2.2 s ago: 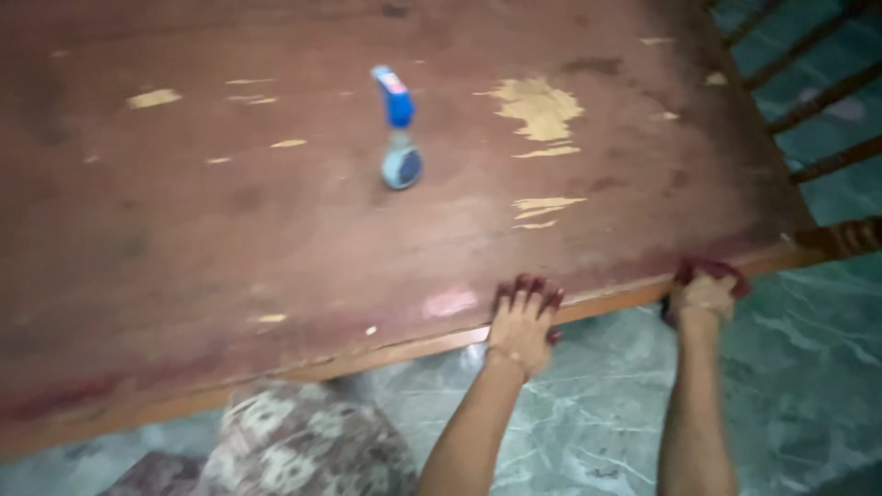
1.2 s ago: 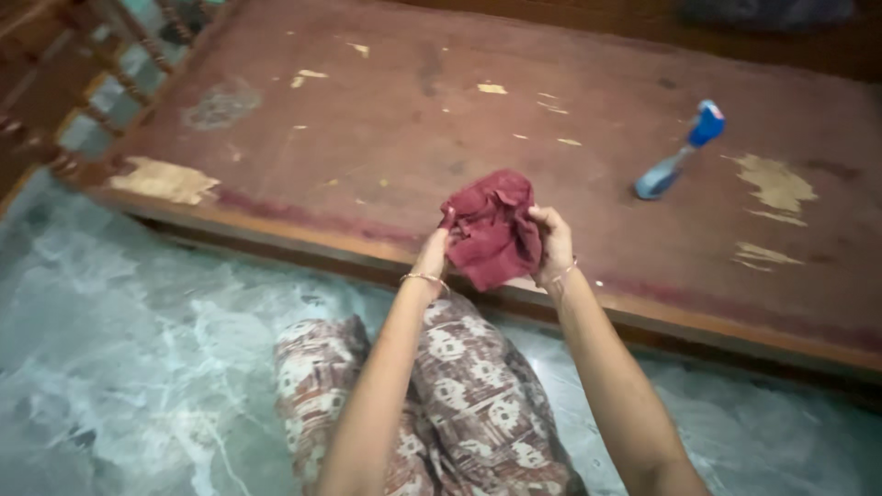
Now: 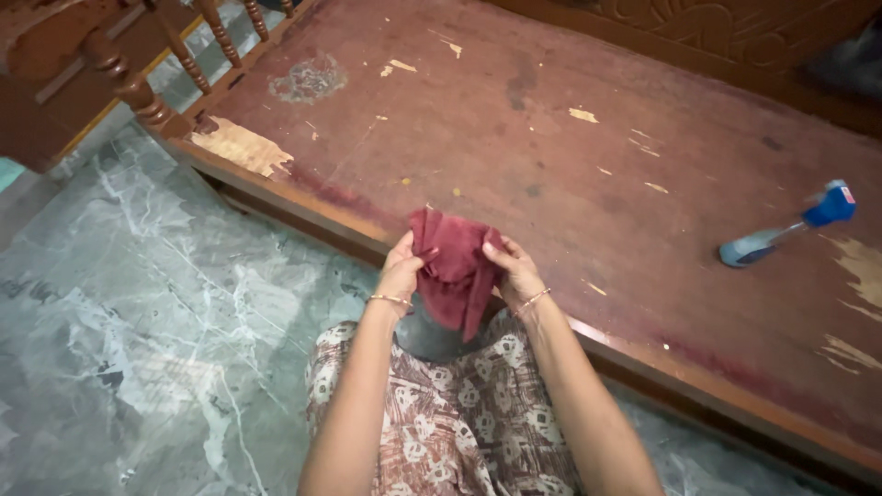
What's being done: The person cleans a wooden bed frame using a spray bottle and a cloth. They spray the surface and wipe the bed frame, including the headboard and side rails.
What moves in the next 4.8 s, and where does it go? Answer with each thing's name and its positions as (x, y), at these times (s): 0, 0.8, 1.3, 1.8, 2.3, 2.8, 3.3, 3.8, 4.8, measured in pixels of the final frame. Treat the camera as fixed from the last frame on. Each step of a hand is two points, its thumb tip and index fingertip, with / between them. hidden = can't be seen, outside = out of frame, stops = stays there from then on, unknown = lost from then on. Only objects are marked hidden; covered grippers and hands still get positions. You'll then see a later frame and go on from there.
dark red cloth: (455, 269) (498, 251) (520, 232) (516, 234) (533, 211) (533, 237) (505, 234) (507, 232) (581, 222)
left hand: (436, 250)/(438, 225) (423, 258)/(410, 246) (478, 233)/(479, 225) (480, 181)/(484, 173) (468, 162)/(475, 152) (456, 248)/(465, 234) (450, 212)/(449, 200) (452, 215)/(451, 203) (556, 212)/(578, 219)
right hand: (487, 247)/(489, 235) (537, 190)/(532, 180) (588, 172)/(583, 167) (572, 204)/(570, 200) (603, 180)/(604, 172) (621, 255)/(610, 243) (549, 227)/(566, 211) (539, 231)/(552, 222) (593, 258)/(601, 242)

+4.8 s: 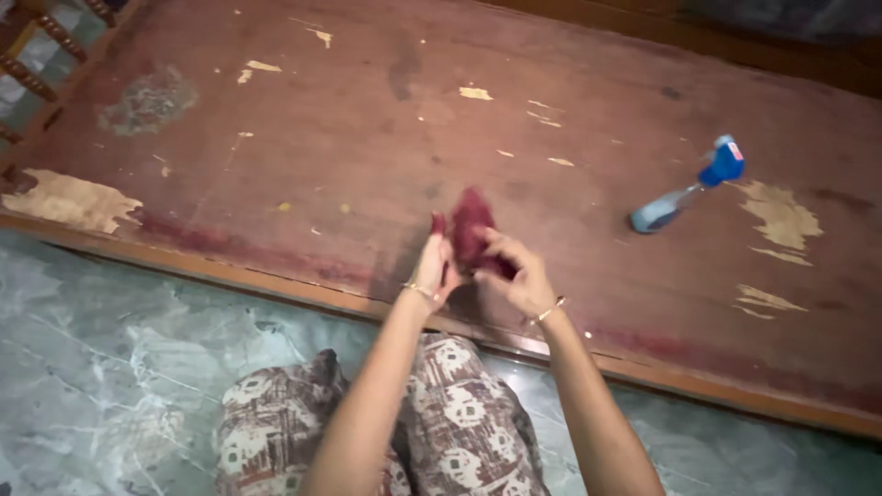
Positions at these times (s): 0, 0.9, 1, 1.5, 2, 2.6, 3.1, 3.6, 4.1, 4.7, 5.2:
dark red cloth: (474, 231) (530, 257) (531, 265) (529, 267) (510, 237) (480, 236) (512, 258) (536, 269) (533, 265) (617, 302) (635, 317)
left hand: (444, 225)/(472, 227) (529, 266)/(528, 260) (522, 266)/(524, 263) (515, 254)/(523, 242) (470, 250)/(486, 234) (474, 235)/(506, 226) (449, 233)/(501, 217) (504, 253)/(512, 249) (517, 250)/(541, 250) (623, 258)/(592, 229) (724, 207)/(683, 149)
right hand: (493, 269)/(497, 251) (521, 286)/(558, 228) (530, 286)/(556, 231) (564, 255)/(543, 273) (518, 211)/(538, 196) (468, 239)/(460, 189) (548, 228)/(573, 190) (552, 272)/(560, 252) (534, 271)/(561, 235) (613, 307)/(614, 285) (648, 299)/(623, 290)

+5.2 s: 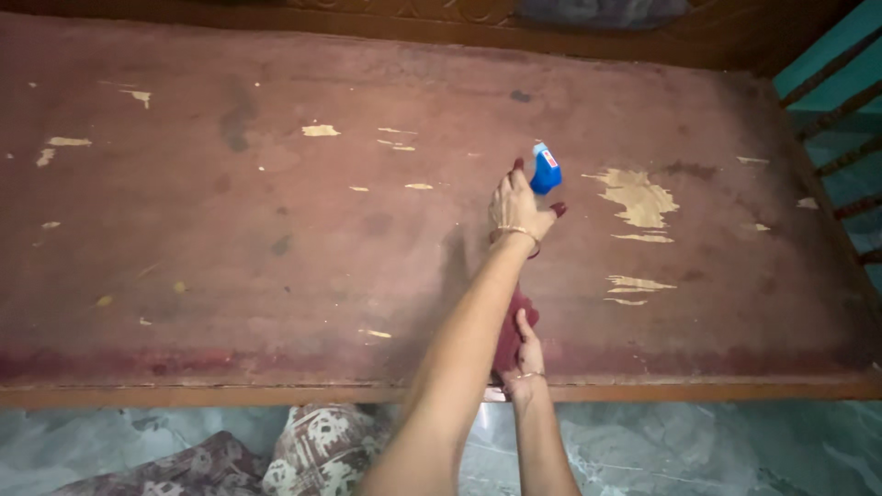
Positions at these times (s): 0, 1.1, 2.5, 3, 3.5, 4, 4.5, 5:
dark red cloth: (514, 331) (476, 326) outside outside outside hidden hidden hidden
blue spray bottle: (542, 182) (246, 140) outside hidden hidden hidden hidden hidden
left hand: (565, 206)/(515, 156) (250, 129)/(232, 117) unknown
right hand: (522, 310)/(500, 304) (446, 297)/(470, 281) outside outside unknown

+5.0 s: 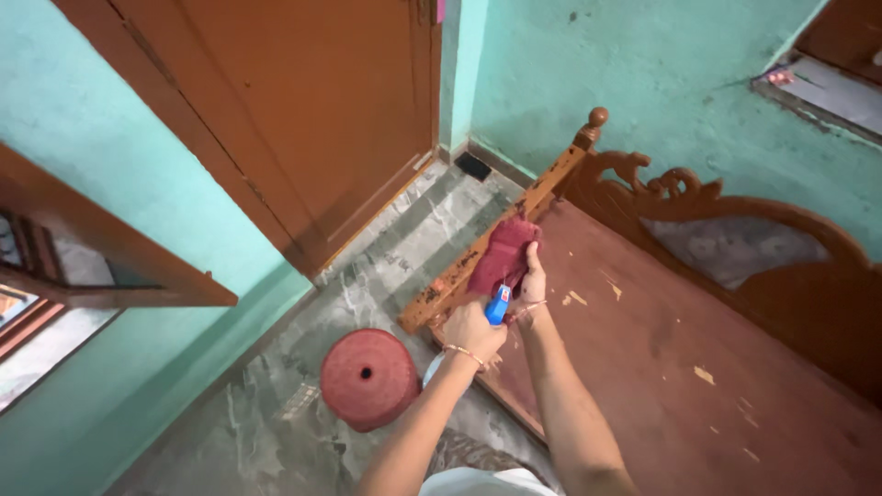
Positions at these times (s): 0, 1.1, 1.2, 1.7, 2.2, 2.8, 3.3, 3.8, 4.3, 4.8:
dark red cloth: (504, 256) (453, 139) (455, 142) (490, 161) (551, 136) (560, 158) (570, 188) (570, 178) (567, 172) (588, 140)
blue spray bottle: (489, 317) (432, 165) (426, 160) (445, 148) (523, 123) (531, 130) (512, 175) (521, 173) (480, 167) (504, 153)
left hand: (506, 318)/(492, 307) (437, 174)/(430, 166) (434, 169)/(427, 159) (460, 150)/(456, 145) (527, 130)/(525, 126) (547, 133)/(545, 131) (518, 178)/(521, 179) (524, 180)/(528, 176) (489, 170)/(492, 167) (511, 152)/(512, 150)
right hand: (535, 242)/(509, 233) (479, 132)/(459, 128) (477, 139)/(461, 133) (508, 160)/(500, 152) (569, 136)/(552, 132) (575, 152)/(570, 159) (573, 184)/(580, 197) (569, 176)/(580, 181) (566, 170)/(580, 173) (578, 147)/(586, 140)

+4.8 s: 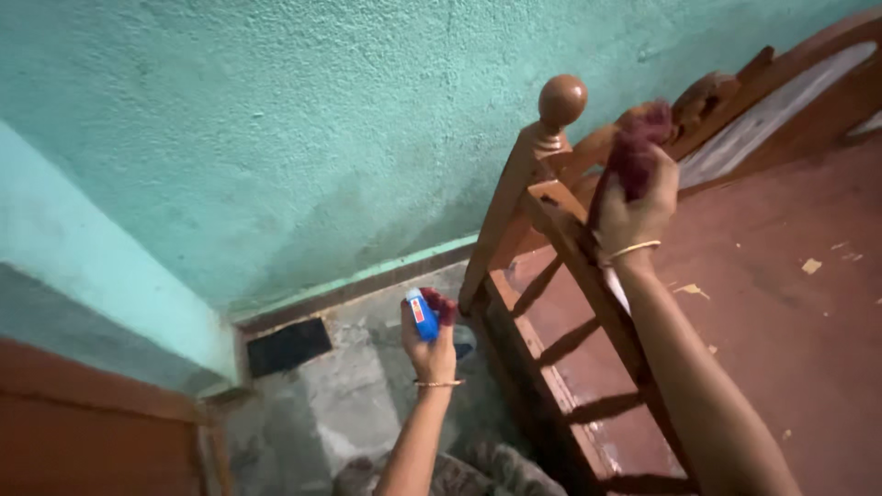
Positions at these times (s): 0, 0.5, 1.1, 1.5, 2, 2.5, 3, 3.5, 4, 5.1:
dark red cloth: (637, 149) (531, 148) (540, 146) (547, 99) (568, 85) (555, 170) (561, 149) (529, 184) (562, 215) (496, 245)
blue spray bottle: (429, 320) (436, 309) (462, 321) (467, 328) (461, 329) (473, 334) (456, 336) (439, 331) (455, 331) (404, 389)
left hand: (442, 306)/(430, 297) (458, 290)/(440, 286) (490, 311)/(468, 301) (494, 317)/(471, 305) (485, 320)/(465, 306) (500, 328)/(480, 315) (484, 323)/(464, 314) (465, 317)/(445, 312) (484, 319)/(460, 310) (416, 390)/(383, 382)
right hand: (615, 178)/(635, 152) (512, 156)/(506, 134) (515, 161)/(497, 142) (541, 151)/(527, 118) (574, 59)/(570, 59) (572, 146)/(571, 126) (545, 183)/(549, 145) (506, 212)/(505, 186) (519, 244)/(508, 239) (502, 230)/(488, 213)

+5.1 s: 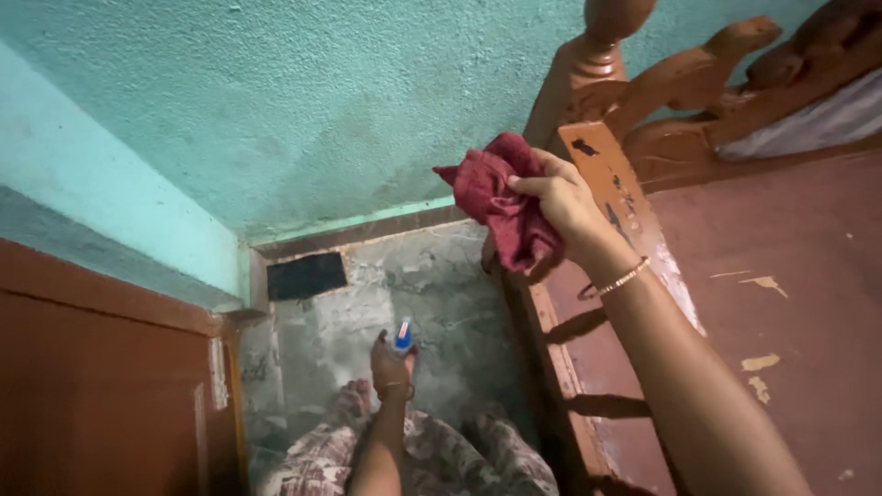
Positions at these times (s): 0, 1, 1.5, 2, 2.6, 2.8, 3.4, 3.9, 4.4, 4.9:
dark red cloth: (502, 200) (582, 42) (571, 92) (567, 91) (534, 76) (526, 77) (532, 86) (512, 138) (504, 178) (507, 193)
left hand: (415, 344)/(382, 329) (616, 47)/(572, 18) (598, 96)/(569, 81) (579, 94)/(559, 75) (542, 71)/(542, 52) (531, 62)/(549, 64) (535, 86)/(539, 70) (511, 135)/(518, 123) (511, 173)/(523, 165) (510, 196)/(508, 191)
right hand: (511, 182)/(499, 158) (588, 154)/(607, 151) (595, 147)/(603, 137) (598, 147)/(602, 137) (597, 147)/(602, 141) (595, 144)/(600, 142) (598, 145)/(606, 140) (595, 149)/(603, 139) (556, 167)/(597, 109) (552, 173)/(560, 114)

